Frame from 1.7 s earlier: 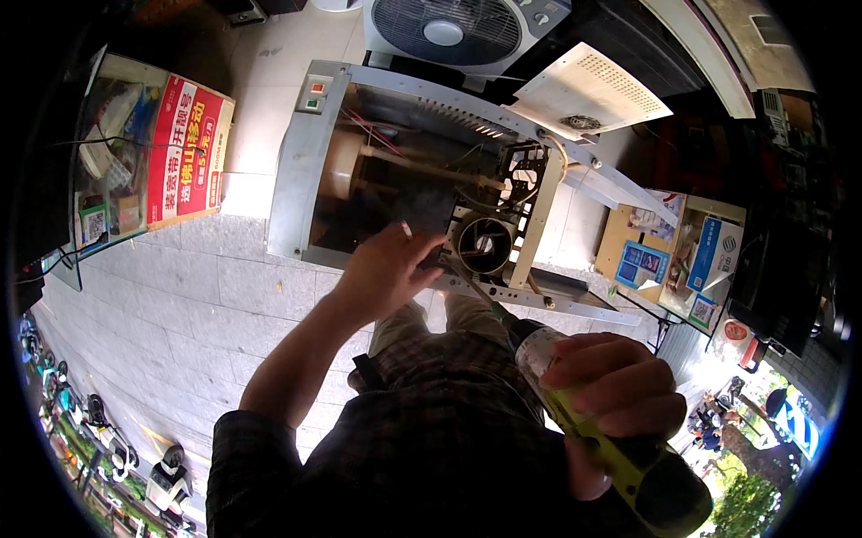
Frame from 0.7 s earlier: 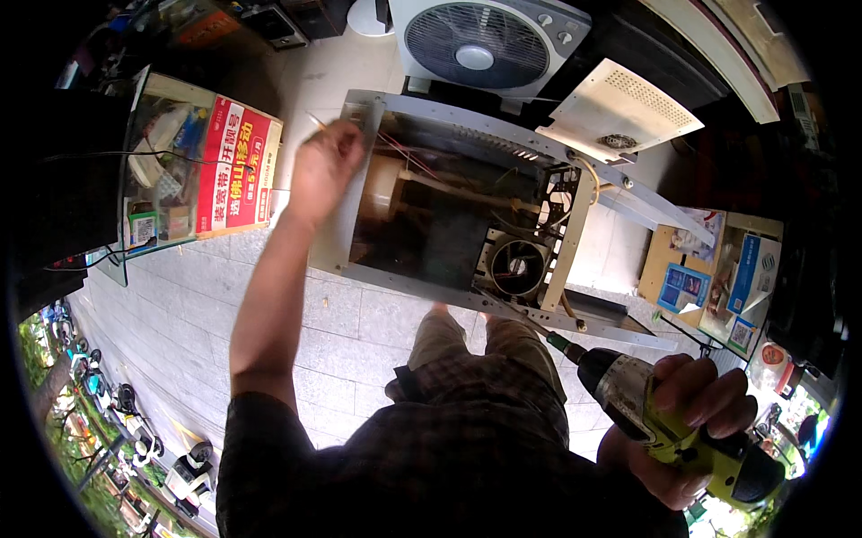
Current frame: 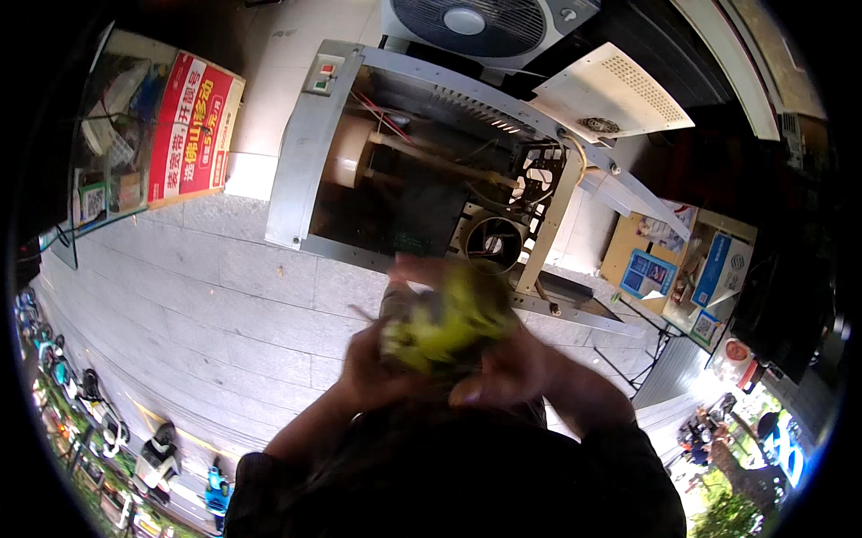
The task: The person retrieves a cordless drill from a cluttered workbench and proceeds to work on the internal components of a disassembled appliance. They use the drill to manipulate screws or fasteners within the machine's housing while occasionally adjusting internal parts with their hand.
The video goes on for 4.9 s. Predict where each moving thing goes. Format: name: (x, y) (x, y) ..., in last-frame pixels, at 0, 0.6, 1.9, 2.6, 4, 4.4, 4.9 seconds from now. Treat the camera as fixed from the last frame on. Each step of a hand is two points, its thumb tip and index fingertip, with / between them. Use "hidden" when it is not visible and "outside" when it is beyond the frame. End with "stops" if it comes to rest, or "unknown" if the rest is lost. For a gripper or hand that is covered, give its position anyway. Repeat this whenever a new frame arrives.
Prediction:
green and black cordless drill: (442, 323) (334, 350) (410, 364) (721, 329) (661, 316) (667, 259) (651, 279)
lit cigarette: (361, 313) (321, 389) (336, 368) hidden (362, 183) (365, 179) (370, 175)
left hand: (428, 376)/(416, 328) (341, 372)/(345, 385) (399, 390)/(379, 364) (483, 258)/(480, 227) (409, 186)/(401, 170) stops
right hand: (440, 376)/(420, 296) (417, 194)/(439, 181) (492, 375)/(462, 312) (745, 389)/(760, 349) (631, 356)/(642, 292) (632, 256)/(655, 201) (607, 273)/(620, 216)

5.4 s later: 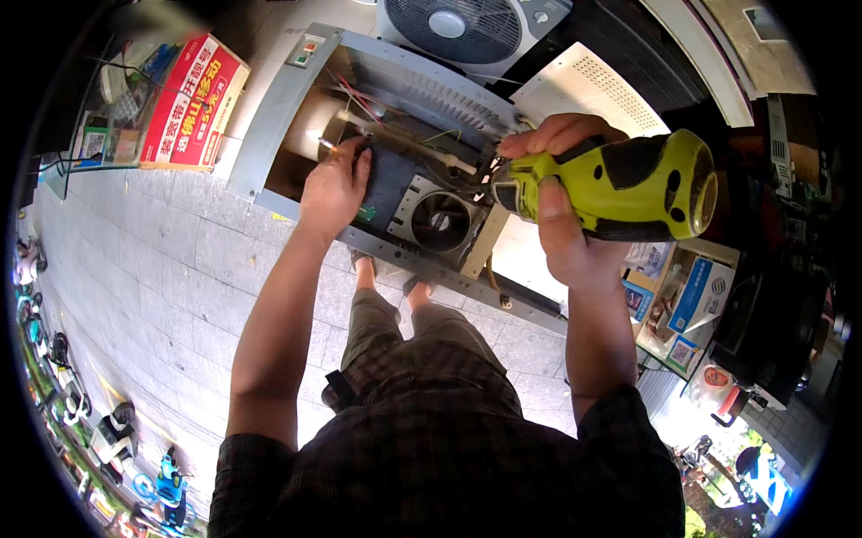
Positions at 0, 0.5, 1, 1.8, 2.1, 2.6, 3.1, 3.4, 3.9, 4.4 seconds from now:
green and black cordless drill: (606, 188) (619, 205) (635, 211) (711, 273) (704, 286) (675, 324) (578, 401) (572, 393) (521, 382) (518, 374)
lit cigarette: (327, 144) (365, 129) (360, 146) (395, 142) (274, 43) (241, 178) hidden hidden hidden hidden
left hand: (366, 152)/(359, 143) (390, 153)/(410, 138) (391, 169)/(408, 156) (414, 167)/(410, 161) (307, 66)/(307, 57) (301, 173)/(298, 156) (458, 330)/(456, 298) (467, 332)/(457, 283) (465, 319)/(457, 280) (455, 317)/(450, 273)
right hand: (539, 191)/(555, 142) (543, 203)/(569, 150) (576, 226)/(595, 159) (742, 310)/(748, 247) (716, 342)/(734, 270) (631, 391)/(690, 306) (530, 453)/(569, 392) (522, 447)/(551, 373) (484, 436)/(506, 352) (474, 419)/(495, 347)

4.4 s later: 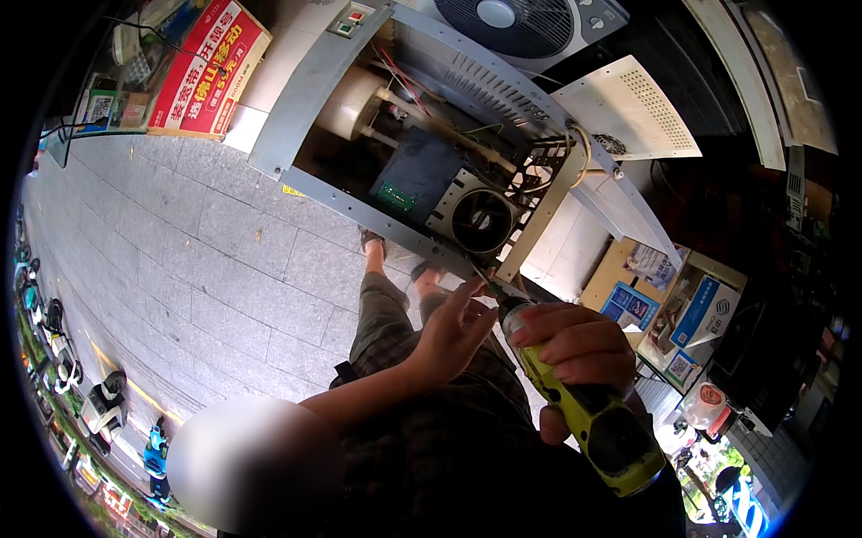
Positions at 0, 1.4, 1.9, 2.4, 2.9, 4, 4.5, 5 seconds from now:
green and black cordless drill: (579, 397) (545, 364) (528, 352) (557, 387) (566, 416) (616, 403) (619, 411) (591, 416)
lit cigarette: hidden (318, 179) (349, 127) (397, 184) (404, 183) (400, 148) (418, 156) (416, 157)
left hand: (485, 319)/(484, 274) (358, 189)/(369, 156) (386, 152)/(396, 124) (422, 248)/(453, 175) (427, 259)/(454, 173) (432, 213)/(451, 139) (432, 222)/(470, 167) (433, 221)/(466, 168)
right hand: (529, 437)/(562, 371) (479, 397)/(548, 330) (475, 367)/(521, 319) (497, 408)/(565, 352) (527, 426)/(571, 384) (575, 424)/(619, 367) (577, 441)/(622, 383) (544, 431)/(588, 389)

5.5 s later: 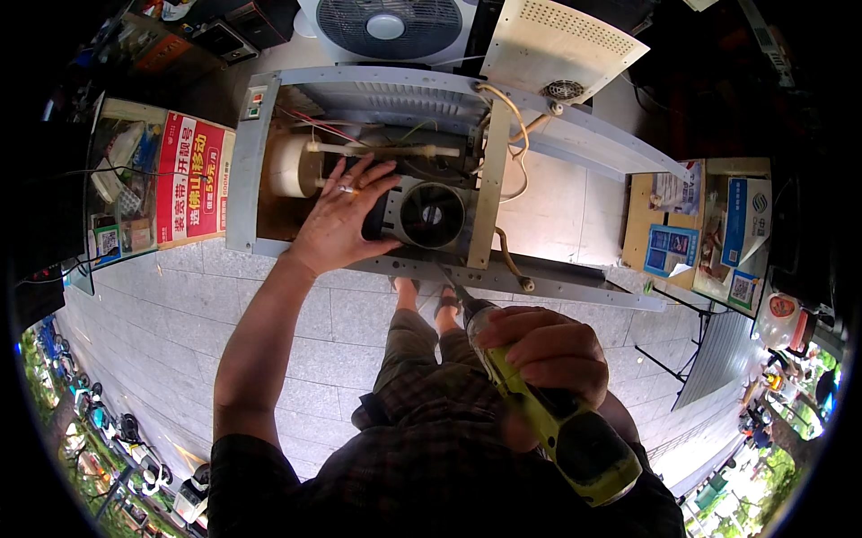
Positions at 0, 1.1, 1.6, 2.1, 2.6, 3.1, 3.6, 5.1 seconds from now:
green and black cordless drill: (550, 403) (494, 372) (488, 365) (479, 379) (485, 390) (518, 378) (558, 417) (691, 435)
lit cigarette: (347, 190) (367, 186) (369, 184) (367, 188) (363, 187) (363, 186) (361, 185) (332, 235)
left hand: (391, 240)/(398, 178) (398, 239)/(402, 177) (400, 240)/(403, 178) (400, 241)/(401, 179) (400, 243)/(401, 179) (399, 241)/(400, 176) (398, 241)/(399, 174) (361, 262)/(362, 242)
right hand: (494, 445)/(527, 371) (428, 366)/(465, 303) (428, 369)/(453, 301) (422, 367)/(421, 317) (433, 376)/(433, 342) (454, 374)/(468, 321) (494, 465)/(553, 352) (701, 511)/(763, 388)

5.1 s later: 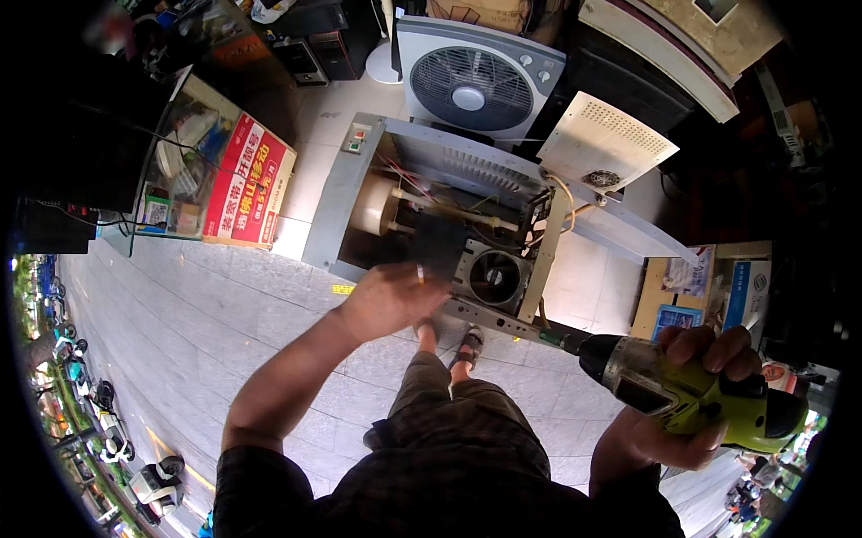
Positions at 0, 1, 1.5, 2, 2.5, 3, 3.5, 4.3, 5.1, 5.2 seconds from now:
green and black cordless drill: (687, 397) (689, 349) (429, 338) (352, 383) (361, 391) (363, 386) (366, 383) hidden hidden hidden
lit cigarette: (420, 273) (326, 124) (344, 352) (313, 412) (321, 414) (320, 409) (324, 394) hidden hidden hidden
left hand: (439, 300)/(446, 283) (356, 153)/(345, 154) (415, 399)/(390, 361) (355, 416)/(343, 412) (362, 420)/(348, 414) (363, 415)/(349, 411) (359, 403)/(345, 407) (367, 450)/(354, 451) (370, 454)/(364, 449) (369, 453)/(364, 449)
right hand: (703, 439)/(727, 371) (715, 365)/(705, 318) (456, 348)/(459, 296) (487, 303)/(485, 243) (488, 297)/(486, 244) (513, 301)/(518, 264) (503, 396)/(500, 386) (561, 280)/(518, 296) (560, 300)/(532, 303) (560, 299)/(533, 302)

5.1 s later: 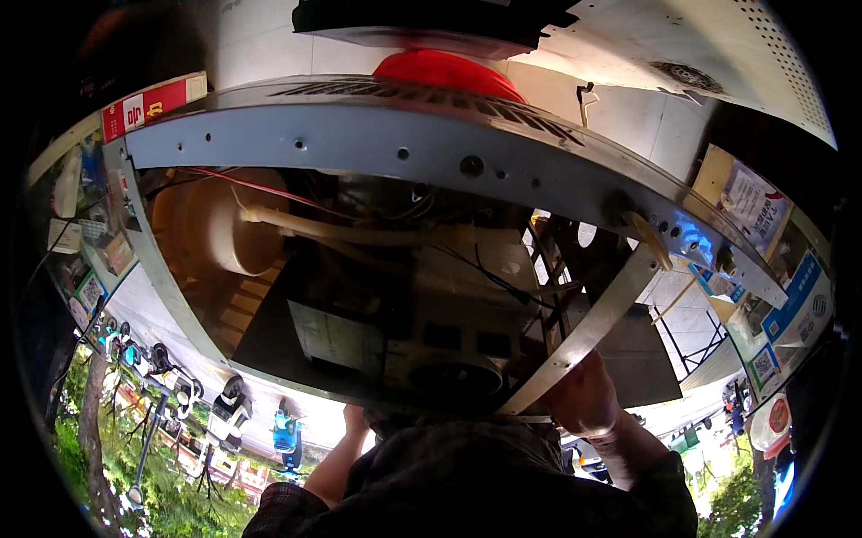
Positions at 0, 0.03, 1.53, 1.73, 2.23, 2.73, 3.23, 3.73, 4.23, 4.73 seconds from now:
left hand: (376, 402)/(370, 396) (375, 401)/(370, 395) (379, 394)/(381, 394) (383, 395)/(381, 394) (384, 384)/(380, 391) (376, 377)/(367, 380) (373, 382)/(364, 379) (375, 380)/(363, 379) (373, 378)/(362, 378) (371, 373)/(361, 374)
right hand: (581, 340)/(538, 331) (582, 340)/(538, 332) (440, 400)/(429, 363) (475, 387)/(453, 344) (471, 299)/(465, 293) (456, 279)/(459, 281) (447, 268)/(462, 274) (453, 271)/(449, 265) (457, 274)/(458, 268) (464, 284)/(467, 281)

